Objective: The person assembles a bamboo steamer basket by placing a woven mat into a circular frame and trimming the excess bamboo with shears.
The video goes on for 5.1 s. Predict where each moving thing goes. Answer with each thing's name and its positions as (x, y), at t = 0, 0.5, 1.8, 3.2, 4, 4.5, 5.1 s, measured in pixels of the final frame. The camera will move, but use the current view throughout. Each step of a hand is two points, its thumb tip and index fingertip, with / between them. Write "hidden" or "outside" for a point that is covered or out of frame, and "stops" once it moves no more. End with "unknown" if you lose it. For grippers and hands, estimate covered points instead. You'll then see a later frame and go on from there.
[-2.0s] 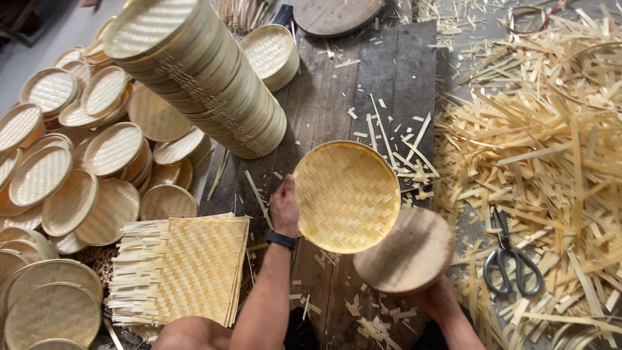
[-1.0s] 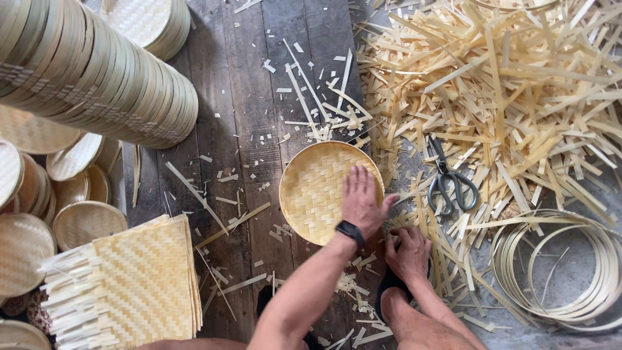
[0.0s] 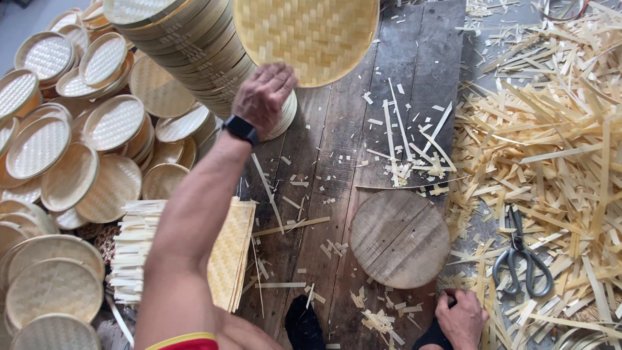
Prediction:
round woven bamboo tray: (306, 27) (332, 96) (347, 97) stops
square woven bamboo mat: (214, 248) (214, 248) (180, 254) (411, 234) (412, 237) (420, 234) (420, 234)
left hand: (285, 82)/(296, 77) (328, 136)/(334, 130) (225, 242)/(222, 243) (356, 231)/(350, 225) (389, 289)/(390, 288) (427, 315)/(421, 315) (541, 281)/(538, 249)
right hand: (444, 295)/(449, 292) (441, 299)/(444, 292) (444, 297)/(446, 294) (453, 262)/(456, 256) (592, 330)/(620, 337) outside outside

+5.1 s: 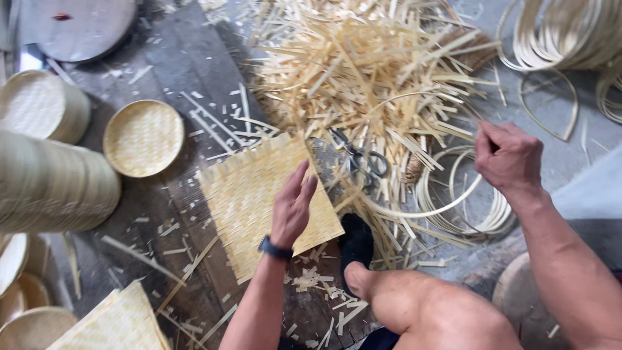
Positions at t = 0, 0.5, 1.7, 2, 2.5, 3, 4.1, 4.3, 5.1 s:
bamboo hoop: (420, 154) (346, 273) (254, 237) (237, 221) (254, 251) (249, 229) (265, 205) stops
left hand: (312, 180)/(305, 161) (267, 226)/(285, 229) (171, 218)/(182, 233) (157, 224)/(169, 240) (182, 216)/(181, 239) (165, 224)/(175, 241) (227, 224)/(222, 220) stops
right hand: (484, 132)/(481, 127) (289, 228)/(289, 208) (293, 162)/(292, 185) (297, 156)/(290, 183) (288, 172)/(312, 198) (289, 163)/(307, 180) (304, 185)/(306, 180) stops

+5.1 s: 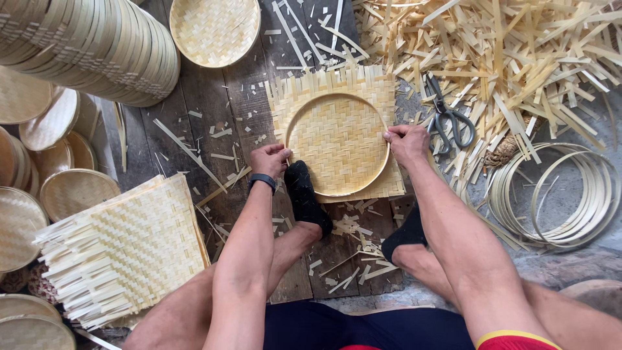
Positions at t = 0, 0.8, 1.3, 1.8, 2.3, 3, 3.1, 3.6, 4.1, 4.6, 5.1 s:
round wooden mold with block base: hidden hidden hidden hidden hidden hidden hidden hidden (340, 169) (321, 178) (324, 145)
square woven bamboo mat: (335, 135) (335, 135) (335, 135) (341, 158) (336, 162) (344, 158) (345, 157) (350, 139) (364, 190) (352, 146) (381, 157)
bamboo hoop: (337, 145) (343, 135) (344, 138) (340, 150) (336, 156) (339, 157) (339, 158) (343, 143) (342, 174) (322, 181) (323, 148)
metal shears: (445, 117) (445, 117) (445, 117) (445, 117) (445, 117) (445, 117) (445, 117) (445, 117) (445, 117) (433, 131) (432, 154)
left hand: (287, 151)/(283, 147) (324, 103)/(318, 89) (327, 90)/(328, 83) (329, 93)/(324, 109) (327, 98)/(324, 112) (295, 111)/(298, 121) (295, 109)/(299, 120) (324, 101)/(301, 107) (335, 217)/(341, 205) (335, 175)/(280, 164) (345, 170)/(320, 118)
right hand: (385, 135)/(389, 129) (317, 192)/(315, 152) (320, 169)/(322, 154) (350, 89)/(355, 101) (362, 95)/(362, 121) (356, 102)/(363, 118) (357, 101)/(365, 117) (390, 98)/(396, 112) (462, 153)/(474, 155) (431, 164)/(451, 146) (431, 176)/(439, 163)

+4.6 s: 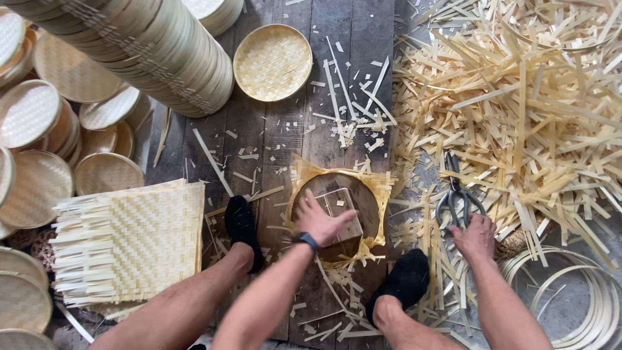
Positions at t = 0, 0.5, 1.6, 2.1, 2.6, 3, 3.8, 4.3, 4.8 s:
round wooden mold with block base: (337, 213) (346, 184) (367, 200) (366, 200) (363, 203) (360, 205) stops
square woven bamboo mat: (374, 190) (401, 203) (386, 245) (380, 252) (366, 255) (354, 260) (327, 180) (308, 221) (309, 188)
bamboo hoop: (337, 216) (346, 187) (362, 202) (362, 202) (360, 203) (359, 206) stops
metal shears: (457, 196) (451, 219) (419, 204) (420, 206) (415, 205) (421, 208) (428, 207) stops
left hand: (351, 213)/(303, 189) (360, 212)/(349, 160) (379, 225)/(361, 170) (371, 228)/(369, 171) (363, 232)/(379, 177) (381, 221)/(347, 174) (363, 243)/(374, 182) (387, 221)/(349, 177) (372, 237)/(375, 185)
right hand: (449, 227)/(473, 215) (446, 240)/(457, 228) (418, 213)/(441, 214) (418, 212)/(439, 206) (424, 206)/(435, 197) (422, 211)/(445, 203) (436, 209)/(447, 209) (433, 212)/(453, 215) (433, 207)/(443, 205)

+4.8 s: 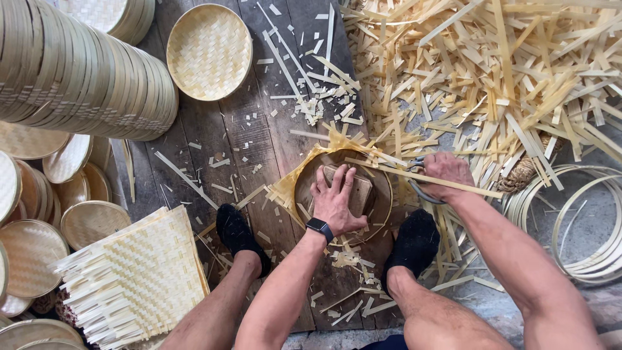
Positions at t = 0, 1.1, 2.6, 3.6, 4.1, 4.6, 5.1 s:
round wooden mold with block base: (343, 195) (343, 196) (338, 198) (339, 203) (338, 206) (336, 208) (338, 197)
square woven bamboo mat: (286, 189) (304, 155) hidden hidden hidden hidden hidden
bamboo hoop: (343, 196) (343, 197) (337, 198) (339, 203) (338, 206) (336, 208) (338, 197)
metal shears: (416, 172) (405, 174) (380, 167) (382, 169) (384, 169) (455, 149) (397, 176)
left hand: (363, 221)/(351, 167) (374, 207)/(337, 168) (365, 202)/(333, 167) (364, 226)/(354, 177) (357, 237)/(361, 192) (354, 234)/(362, 202) (361, 191)/(337, 171)
right hand: (422, 170)/(433, 165) (413, 178)/(430, 172) (408, 164)/(411, 157) (411, 177)/(422, 174) (410, 188)/(418, 165) (442, 134)/(445, 143) (401, 190)/(422, 173)

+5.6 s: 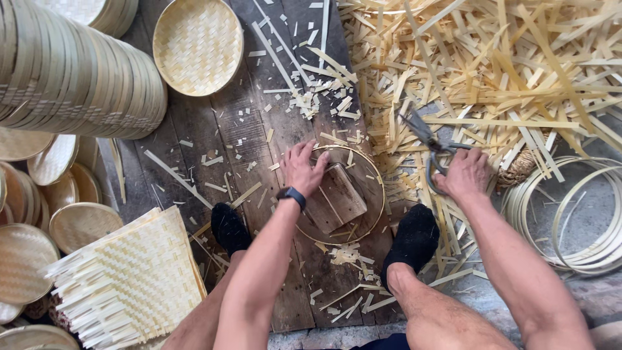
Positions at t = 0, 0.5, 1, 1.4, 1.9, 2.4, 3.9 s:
round wooden mold with block base: (335, 195) (335, 195) (338, 202) (336, 205) (338, 190) (336, 186) (357, 187)
bamboo hoop: (335, 194) (343, 198) (340, 200) (339, 203) (342, 189) (339, 185) (285, 169)
left hand: (328, 153)/(315, 141) (353, 148)/(344, 145) (294, 181)/(293, 183) (297, 188)/(291, 186) (315, 219)/(319, 221) (334, 226)/(336, 223) (212, 158)/(231, 156)
right hand: (439, 177)/(464, 156) (383, 180)/(387, 182) (381, 200)/(385, 196) (381, 201)/(383, 199) (382, 204)/(382, 208) (378, 204)/(376, 200) (380, 190)/(357, 191)

